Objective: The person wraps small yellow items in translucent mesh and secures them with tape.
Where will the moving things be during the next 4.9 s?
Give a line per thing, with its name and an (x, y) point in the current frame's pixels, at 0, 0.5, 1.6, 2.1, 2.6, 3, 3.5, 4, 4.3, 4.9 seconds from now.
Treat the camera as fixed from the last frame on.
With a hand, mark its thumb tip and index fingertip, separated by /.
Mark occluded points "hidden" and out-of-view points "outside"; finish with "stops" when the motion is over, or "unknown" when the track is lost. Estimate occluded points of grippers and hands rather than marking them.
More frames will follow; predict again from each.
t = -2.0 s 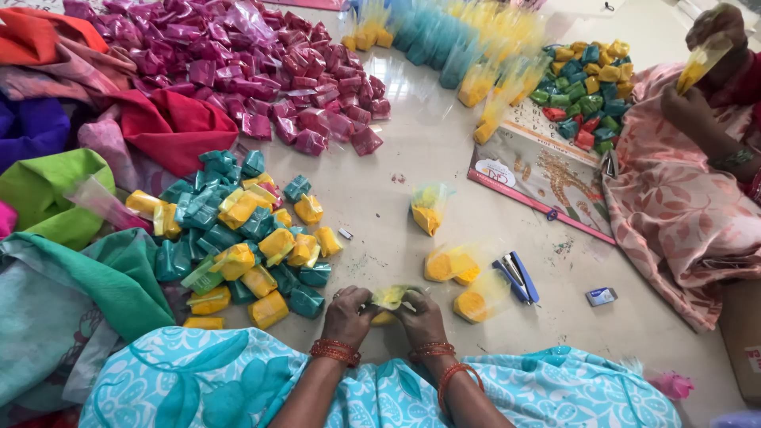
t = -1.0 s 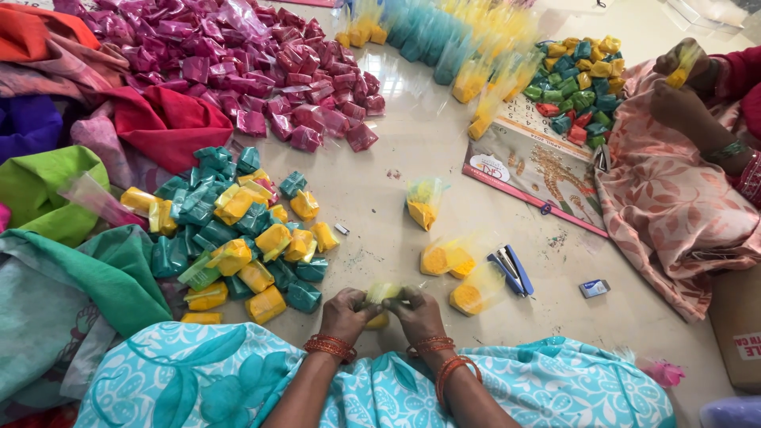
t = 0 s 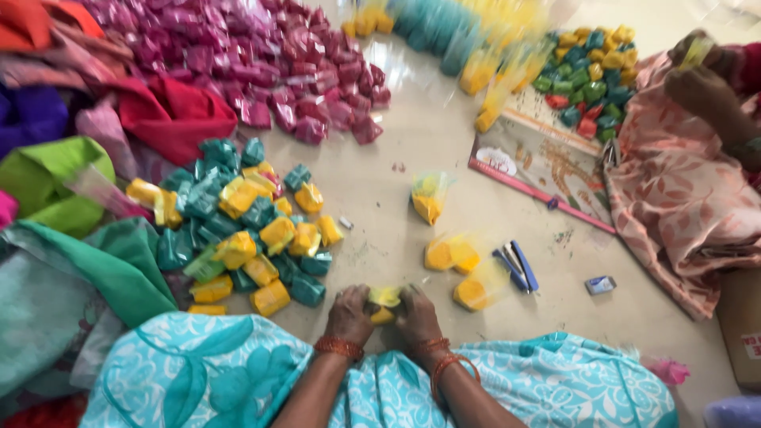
yellow packet in clear wrap: (382, 309) (383, 308) (389, 315) (397, 307) (388, 317) (386, 319) (391, 322) (387, 322) (390, 322) (389, 329)
left hand: (373, 304)/(367, 296) (372, 304)/(372, 296) (375, 287)/(374, 287) (367, 288)/(376, 284) (384, 299)/(380, 288) (380, 292)/(379, 286) (385, 309)/(382, 294) (377, 303)/(377, 295) (381, 304)/(379, 297) (377, 294)/(377, 294)
right hand: (397, 306)/(399, 292) (394, 302)/(395, 293) (398, 289)/(397, 282) (409, 289)/(405, 281) (405, 292)/(397, 284) (407, 287)/(396, 273) (397, 292)/(398, 276) (392, 304)/(392, 282) (393, 296)/(395, 281) (394, 296)/(392, 283)

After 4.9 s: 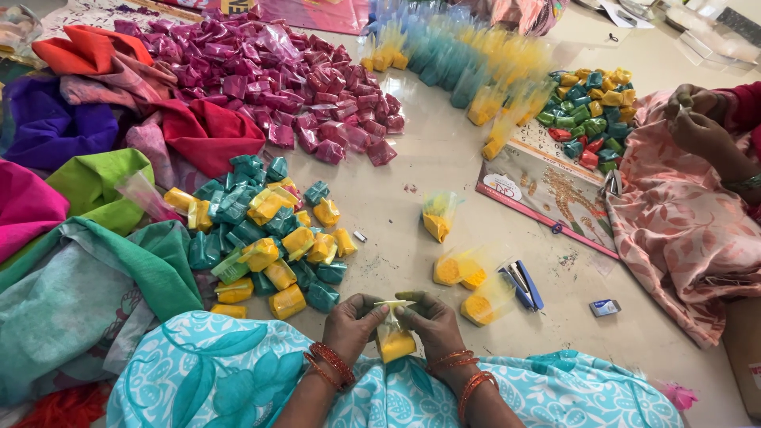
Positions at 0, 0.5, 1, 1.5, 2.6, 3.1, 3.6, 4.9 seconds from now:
yellow packet in clear wrap: (396, 342) (395, 341) (393, 337) (396, 330) (392, 328) (396, 321) (391, 325) (386, 323)
right hand: (401, 310)/(400, 298) (400, 313)/(401, 298) (407, 308)/(407, 298) (414, 307)/(411, 300) (419, 304)/(414, 295) (411, 311)/(411, 302) (414, 316)/(407, 305) (515, 278)/(543, 259)

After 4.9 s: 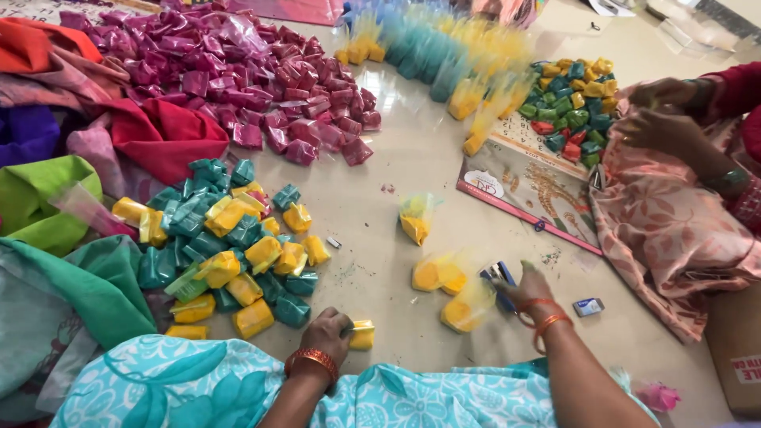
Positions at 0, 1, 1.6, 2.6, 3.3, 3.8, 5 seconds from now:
yellow packet in clear wrap: (360, 335) (356, 339) (358, 339) (246, 240) stops
yellow packet in clear wrap: (459, 313) (459, 313) (459, 313) hidden (458, 310) (391, 326) (415, 376)
blue stapler: (503, 285) (366, 337) (367, 337) hidden (471, 356) stops
left hand: (353, 333)/(350, 327) (353, 336)/(352, 330) (358, 341)/(358, 331) (213, 264)/(383, 227) (377, 323)/(377, 324) (370, 312)/(382, 297) (407, 344)/(413, 336)
right hand: (495, 281)/(523, 260) (365, 350)/(364, 312) (374, 346)/(368, 326) (447, 352)/(448, 341) (472, 308)/(477, 304) (430, 319)/(429, 307) (423, 324)/(424, 315)

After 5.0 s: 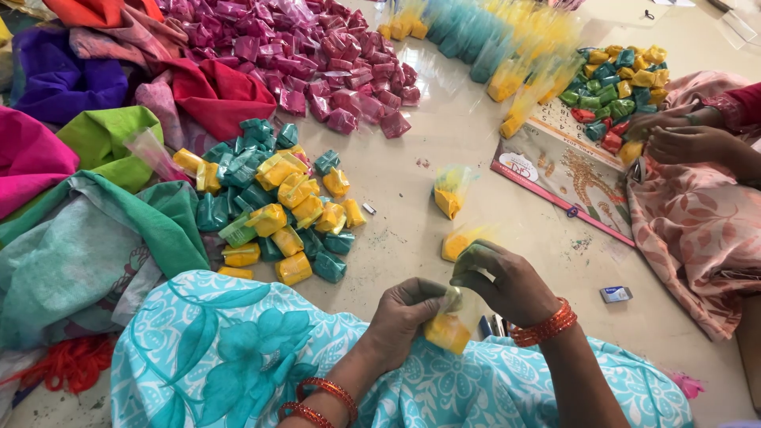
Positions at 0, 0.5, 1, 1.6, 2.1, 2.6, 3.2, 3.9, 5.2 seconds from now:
yellow packet in clear wrap: (447, 329) (446, 332) (440, 307) (434, 306) (414, 288) (421, 289) (403, 280) (401, 287) (403, 292)
left hand: (442, 298)/(448, 294) (449, 299)/(457, 296) (431, 284)/(440, 286) (431, 278)/(442, 278) (403, 264)/(407, 263) (426, 279)/(419, 264) (400, 274)/(391, 267) (392, 282)/(389, 275) (386, 285)/(389, 279)
right hand: (460, 280)/(461, 272) (460, 274)/(459, 269) (499, 234)/(500, 226) (464, 272)/(469, 257) (418, 302)/(428, 285) (435, 282)/(434, 272) (415, 275)/(420, 269) (409, 285)/(417, 277) (417, 293)/(415, 284)

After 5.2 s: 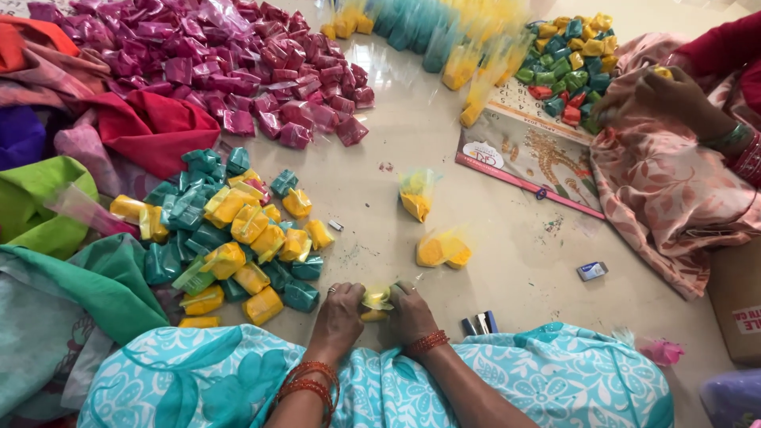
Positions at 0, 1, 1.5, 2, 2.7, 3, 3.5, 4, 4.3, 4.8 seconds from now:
yellow packet in clear wrap: (376, 308) (376, 318) (378, 316) (373, 322) (378, 318) (374, 320) (379, 313) (370, 307) (371, 318) (367, 322)
blue stapler: (479, 325) (479, 325) (479, 325) (479, 325) (479, 325) (479, 325) (479, 325) (448, 311) (430, 304) (382, 320)
left hand: (358, 304)/(360, 298) (369, 294)/(368, 290) (359, 291)/(369, 290) (366, 298)/(363, 284) (361, 300)/(368, 295) (366, 300)/(364, 287) (366, 296)/(372, 299) (364, 300)/(362, 294) (366, 312)/(366, 305) (363, 316)/(366, 310)
right hand: (392, 305)/(388, 297) (384, 290)/(384, 284) (391, 289)/(382, 285) (384, 296)/(381, 275) (390, 296)/(383, 291) (388, 302)/(386, 288) (392, 300)/(393, 295) (454, 316)/(484, 293) (422, 320)/(441, 293) (380, 330)/(381, 297)

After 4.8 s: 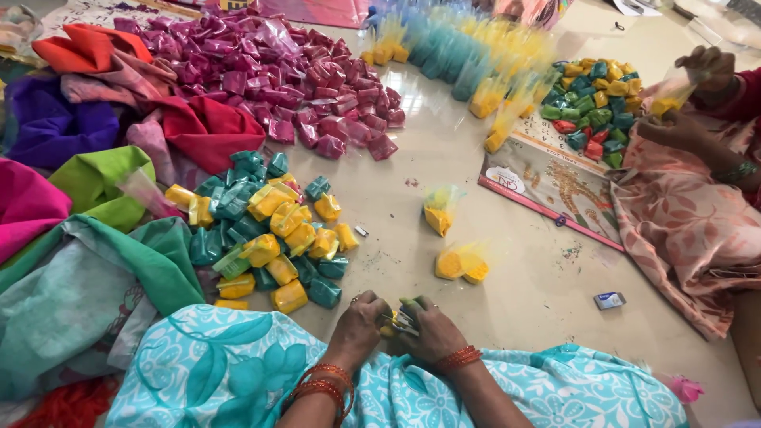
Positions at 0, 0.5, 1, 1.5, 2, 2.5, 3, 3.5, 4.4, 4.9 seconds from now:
yellow packet in clear wrap: (388, 323) (387, 329) (347, 252) (359, 296) stops
yellow packet in clear wrap: (448, 265) (448, 265) (448, 265) (449, 265) (420, 326) (401, 318) (406, 311) (439, 333) (427, 322) (415, 333)
blue stapler: (405, 319) (397, 324) (468, 304) (552, 281) stops
left hand: (383, 318)/(386, 313) (382, 320)/(388, 319) (332, 284)/(337, 270) (398, 381)/(392, 376) (390, 343)/(385, 322) (371, 292)/(406, 297) (400, 297)/(410, 288) (429, 316)/(438, 314) (415, 301)/(424, 298) (392, 291)/(415, 284)
right hand: (399, 333)/(402, 302) (388, 345)/(402, 324) (445, 311)/(458, 283) (464, 269)/(467, 262) (425, 320)/(431, 301) (447, 309)/(446, 299) (445, 314)/(441, 299) (455, 292)/(456, 287) (485, 265)/(487, 266) (455, 310)/(453, 285)

